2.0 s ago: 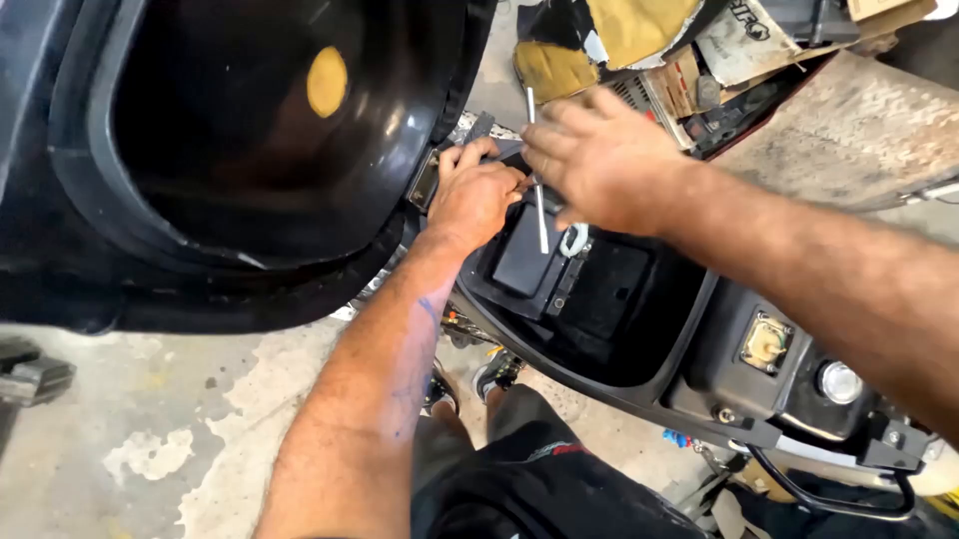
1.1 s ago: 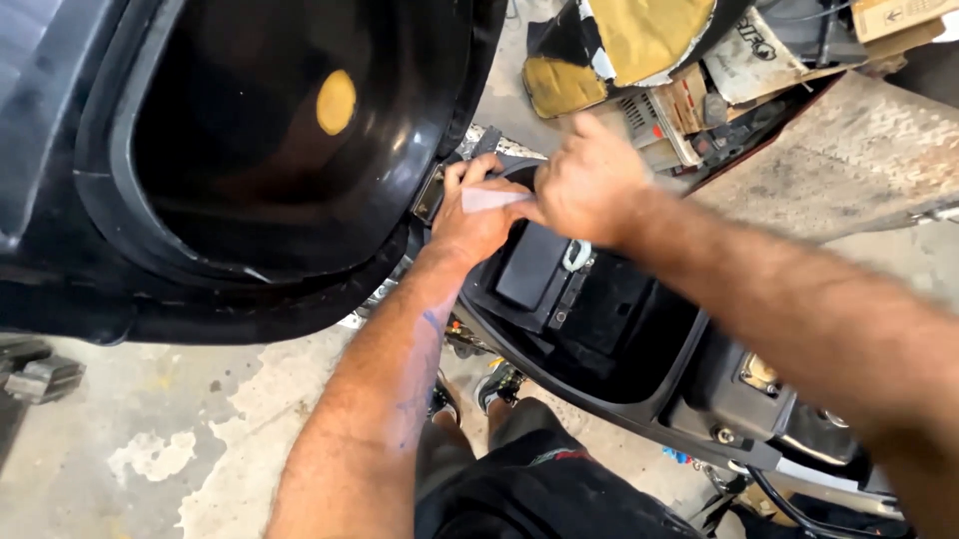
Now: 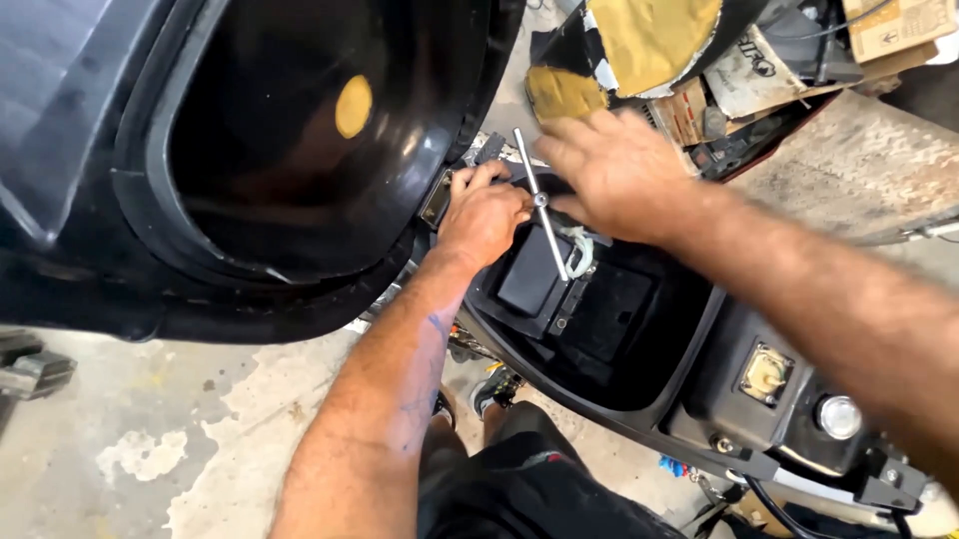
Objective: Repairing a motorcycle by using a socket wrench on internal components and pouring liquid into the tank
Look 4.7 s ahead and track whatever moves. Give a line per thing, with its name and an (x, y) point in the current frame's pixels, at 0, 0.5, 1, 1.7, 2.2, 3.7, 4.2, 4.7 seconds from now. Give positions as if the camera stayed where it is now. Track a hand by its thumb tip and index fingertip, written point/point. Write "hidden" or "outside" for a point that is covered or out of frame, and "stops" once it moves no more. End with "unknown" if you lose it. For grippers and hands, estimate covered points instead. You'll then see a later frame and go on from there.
metal T-handle socket wrench: (539, 201) (530, 206) (525, 208) (692, 268) (694, 257) (700, 291) (670, 274) (693, 279)
left hand: (531, 216)/(528, 215) (520, 218)/(520, 214) (534, 220)/(525, 208) (513, 205)/(537, 192) (513, 206)/(536, 194) (682, 295)/(679, 293) (670, 288)/(674, 278) (670, 285)/(670, 276)
right hand: (560, 207)/(535, 140) (518, 213)/(550, 184) (527, 224)/(548, 206) (690, 286)/(704, 276) (691, 273)/(703, 266) (665, 343)/(650, 317) (682, 310)/(634, 272) (745, 317)/(742, 322)

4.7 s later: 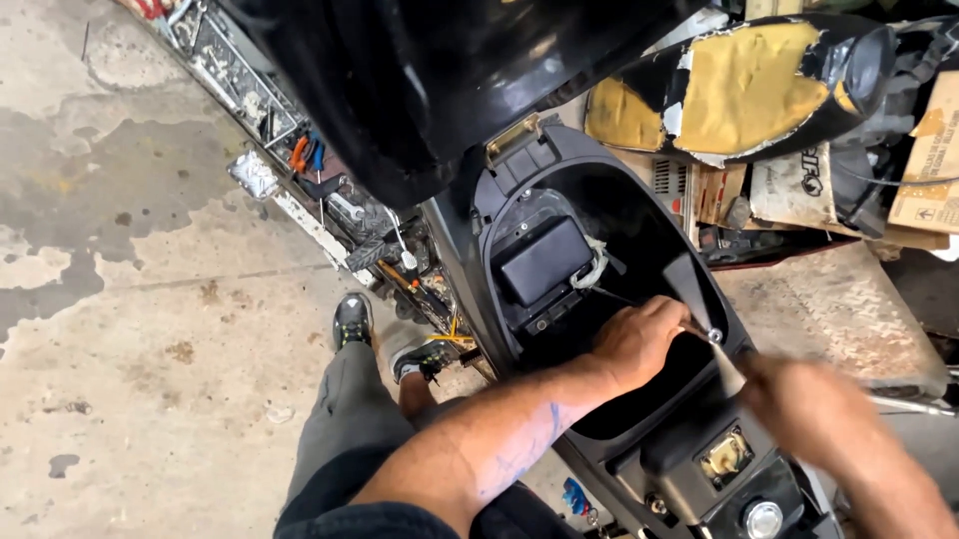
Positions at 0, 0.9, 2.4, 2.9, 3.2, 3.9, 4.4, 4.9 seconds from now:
metal T-handle socket wrench: (710, 334) (713, 337) (700, 343) (710, 326) (726, 316) (711, 321) stops
left hand: (679, 330)/(684, 322) (681, 333)/(688, 326) (585, 304)/(589, 290) (653, 328)/(674, 289) (704, 321)/(700, 319) (684, 321)/(685, 314) stops
right hand: (751, 391)/(742, 394) (751, 387)/(732, 389) (721, 364)/(712, 322) (701, 327)/(707, 349) (689, 363)/(680, 339) (703, 390)/(685, 384) (697, 362)/(709, 318) (706, 352)/(740, 292)

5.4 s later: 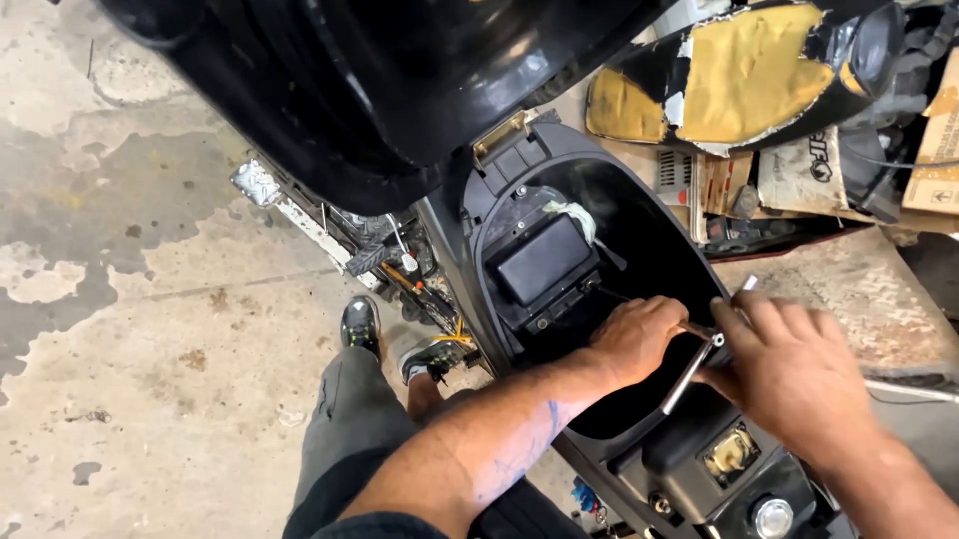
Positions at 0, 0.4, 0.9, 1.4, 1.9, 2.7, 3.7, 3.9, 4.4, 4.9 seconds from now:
metal T-handle socket wrench: (713, 338) (697, 324) (715, 317) (693, 314) outside outside outside outside outside outside
left hand: (678, 329)/(685, 320) (662, 325)/(663, 311) (704, 262)/(717, 242) (744, 259)/(741, 220) (925, 490)/(910, 479) outside outside outside outside outside/(941, 494)
right hand: (692, 377)/(715, 295) (677, 341)/(713, 337) (678, 314)/(672, 296) (683, 324)/(683, 318) outside outside outside outside outside outside

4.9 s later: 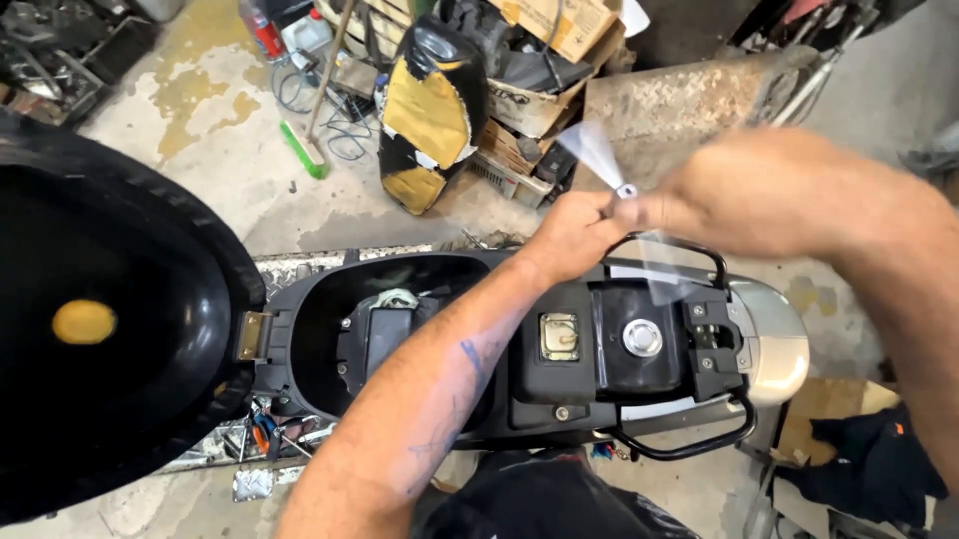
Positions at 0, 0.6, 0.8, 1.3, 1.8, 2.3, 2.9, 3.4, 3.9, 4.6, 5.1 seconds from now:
metal T-handle socket wrench: (625, 195) (611, 199) (616, 194) (574, 197) (639, 201) (614, 188) (611, 225) (636, 204) (630, 203) stops
left hand: (645, 209)/(611, 237) (630, 215)/(608, 233) (636, 210)/(603, 231) (557, 253)/(540, 241) (656, 225)/(648, 241) (632, 222)/(612, 229) (644, 219)/(646, 220) (644, 239)/(612, 239) (630, 240)/(616, 247) (639, 128)/(605, 136) (619, 148)/(600, 161)
right hand: (618, 224)/(646, 233) (600, 234)/(633, 248) (619, 223)/(640, 228) (560, 240)/(556, 236) (591, 148)/(588, 150) (665, 206)/(682, 216) (605, 262)/(599, 199) (667, 166)/(579, 164) (591, 260)/(685, 210) (599, 215)/(628, 217) (606, 228)/(581, 231)

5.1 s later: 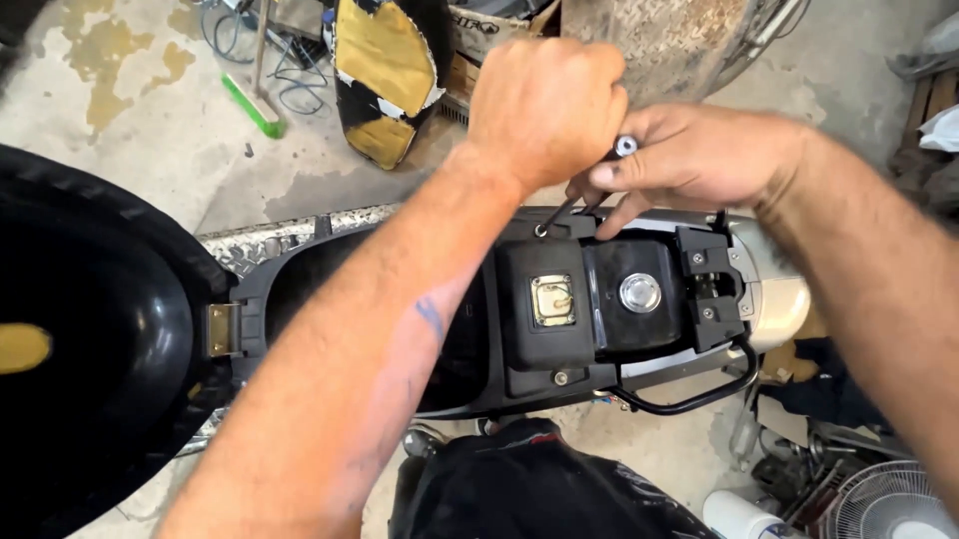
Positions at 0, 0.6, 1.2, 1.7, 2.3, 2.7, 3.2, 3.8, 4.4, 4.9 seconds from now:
metal T-handle socket wrench: (622, 150) (765, 250) (687, 386) (673, 376) (636, 418) (628, 413) (665, 391) (660, 377) (648, 371) (640, 380)
left hand: (611, 85)/(589, 103) (563, 238)/(581, 184) (607, 410)/(617, 390) (623, 422)/(635, 387) (672, 395)/(639, 402) (669, 400)/(651, 410) (670, 388)/(650, 400) (659, 394)/(652, 395) (661, 389)/(632, 401) (652, 406)/(619, 413)
right hand: (600, 185)/(570, 190) (696, 290)/(659, 275) (640, 449)/(618, 427) (629, 425)/(629, 381) outside/(598, 518) outside/(585, 533) (644, 495)/(743, 502) (668, 447)/(640, 382) (636, 469)/(666, 386) (640, 450)/(707, 404)

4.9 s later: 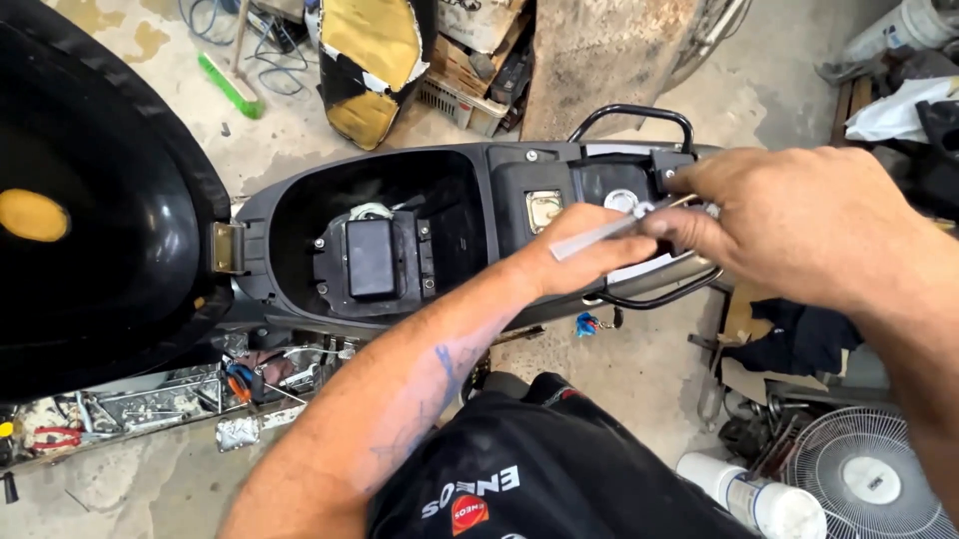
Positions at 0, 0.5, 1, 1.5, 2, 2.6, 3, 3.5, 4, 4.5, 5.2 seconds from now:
metal T-handle socket wrench: (643, 211) (630, 206) (625, 212) (635, 216) (628, 216) (634, 214) (616, 219) (646, 207) (632, 235) (669, 234) (646, 222)
left hand: (651, 249)/(621, 264) (636, 241)/(613, 252) (636, 251)/(625, 253) (633, 256)/(612, 255) (626, 261)/(588, 267) (624, 267)/(601, 275) (634, 270)/(594, 278) (660, 231)/(626, 256) (647, 264)/(603, 270) (672, 265)/(653, 266) (656, 258)/(615, 266)
right hand: (651, 237)/(700, 211) (643, 290)/(654, 286) (623, 229)/(631, 197) (577, 304)/(606, 273) (658, 206)/(663, 203) (623, 334)/(644, 325) (581, 229)/(549, 220) (639, 262)/(666, 186) (686, 308)/(611, 269) (626, 186)/(675, 216) (665, 234)/(622, 169)

